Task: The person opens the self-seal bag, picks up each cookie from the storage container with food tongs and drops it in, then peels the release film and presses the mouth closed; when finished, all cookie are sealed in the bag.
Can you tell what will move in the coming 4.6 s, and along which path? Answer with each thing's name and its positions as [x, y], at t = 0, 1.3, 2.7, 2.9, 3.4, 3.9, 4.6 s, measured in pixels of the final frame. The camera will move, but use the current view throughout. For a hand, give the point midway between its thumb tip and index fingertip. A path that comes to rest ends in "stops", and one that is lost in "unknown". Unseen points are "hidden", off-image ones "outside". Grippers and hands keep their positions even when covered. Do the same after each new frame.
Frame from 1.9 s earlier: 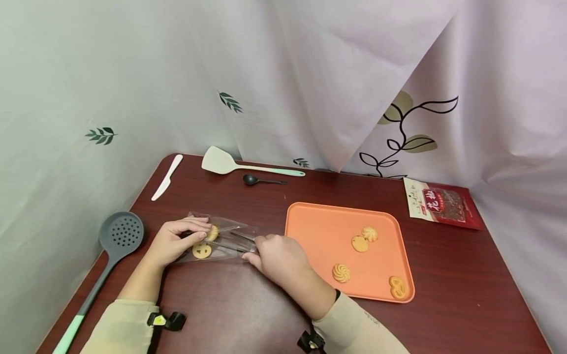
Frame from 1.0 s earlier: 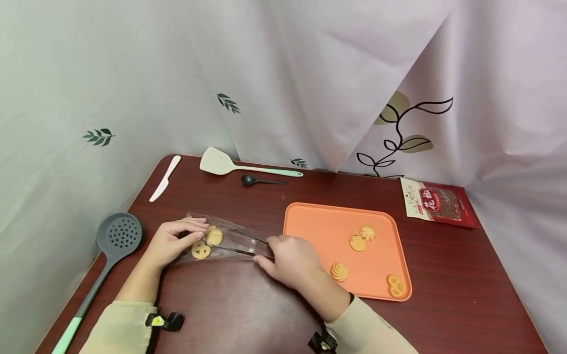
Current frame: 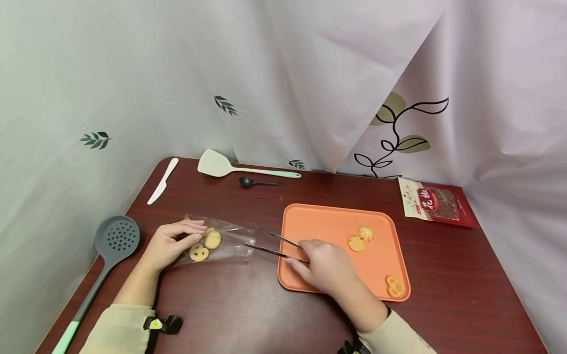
metal food tongs: [286, 249] [397, 240] [396, 247] [396, 246] [394, 244] [395, 243] [385, 243]
flower-shaped cookie: [365, 234] [365, 234] [364, 231] [364, 230] [365, 227] [365, 226] [352, 227]
right hand: [292, 258] [405, 253] [406, 260] [405, 260] [406, 259] [406, 258] [394, 256]

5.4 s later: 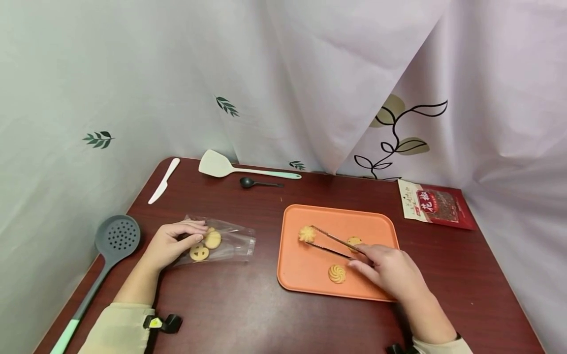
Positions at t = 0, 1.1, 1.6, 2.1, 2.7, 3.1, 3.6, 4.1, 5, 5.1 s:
metal food tongs: [338, 247] [292, 253] [273, 251] [259, 252] [241, 254] [240, 254] [243, 252] [257, 249] [305, 243] [312, 241]
flower-shaped cookie: [307, 235] [261, 245] [244, 244] [228, 247] [207, 250] [205, 251] [206, 255] stops
right hand: [349, 259] [304, 265] [287, 264] [269, 263] [249, 263] [247, 263] [253, 262] [268, 259] [313, 254] [324, 254]

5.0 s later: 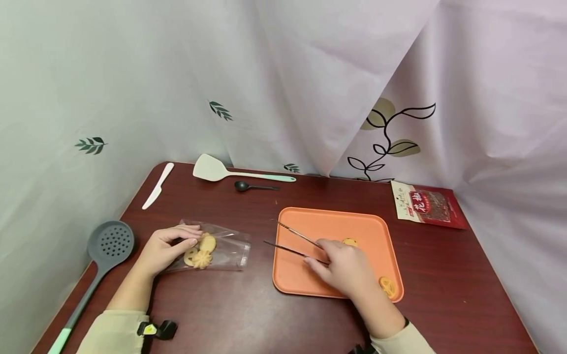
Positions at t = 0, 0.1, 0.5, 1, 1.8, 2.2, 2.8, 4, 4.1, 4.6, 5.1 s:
metal food tongs: [299, 245] [307, 243] [349, 238] [378, 249] [380, 257] [381, 257] [380, 258] [375, 245] [369, 246] [332, 260] [307, 264]
round flat cookie: [350, 243] [350, 243] [350, 243] [350, 243] [350, 243] [350, 245] [350, 245] [347, 227] [342, 230] [302, 247] [278, 254]
right hand: [308, 256] [318, 255] [359, 254] [387, 266] [393, 277] [394, 279] [395, 281] [387, 267] [382, 269] [347, 280] [324, 281]

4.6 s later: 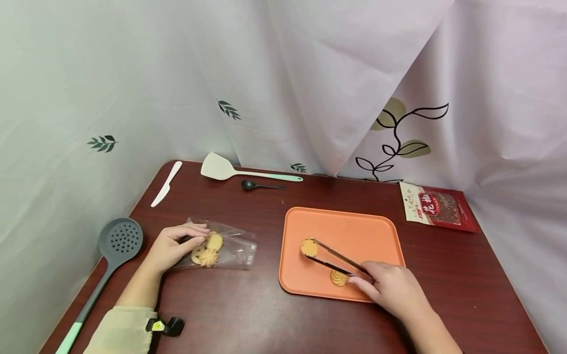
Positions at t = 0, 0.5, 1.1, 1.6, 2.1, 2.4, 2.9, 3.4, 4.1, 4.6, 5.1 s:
metal food tongs: [338, 262] [314, 264] [296, 257] [281, 256] [268, 255] [263, 250] [254, 252] [243, 253] [248, 252] [258, 252] [272, 256]
round flat cookie: [309, 248] [285, 254] [265, 247] [251, 248] [239, 248] [236, 244] [226, 246] [215, 246] [227, 250] stops
right hand: [354, 282] [331, 282] [313, 275] [299, 274] [286, 270] [281, 265] [271, 266] [258, 267] [264, 267] [273, 268] [288, 272]

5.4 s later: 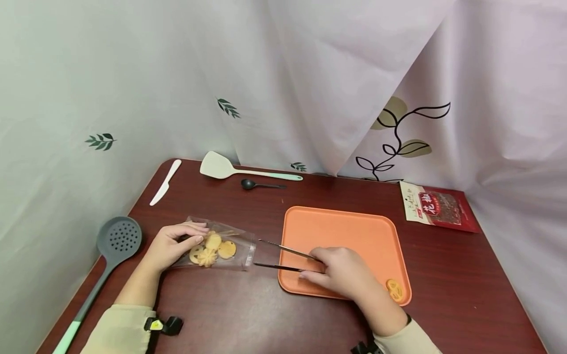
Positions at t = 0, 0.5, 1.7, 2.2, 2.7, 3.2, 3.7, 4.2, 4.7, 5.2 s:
metal food tongs: [291, 260] [345, 260] [378, 282] [380, 281] [375, 261] [367, 246] [338, 244] [312, 249] [292, 256] [270, 259]
swirl cookie: [338, 275] [338, 275] [338, 275] [344, 274] [344, 248] [339, 230] [309, 230] [283, 238] [261, 247] [239, 251]
right hand: [303, 271] [353, 273] [389, 295] [390, 295] [387, 277] [380, 265] [351, 261] [327, 262] [306, 268] [285, 272]

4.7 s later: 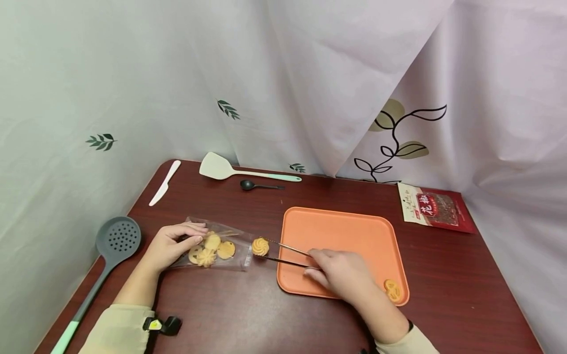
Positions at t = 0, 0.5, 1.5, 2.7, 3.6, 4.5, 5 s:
metal food tongs: [291, 256] [269, 259] [247, 252] [244, 252] [271, 261] [316, 272] [362, 278]
swirl cookie: [260, 247] [238, 251] [219, 241] [215, 245] stops
right hand: [305, 268] [283, 272] [261, 265] [259, 266] [285, 274] [328, 288] [374, 298]

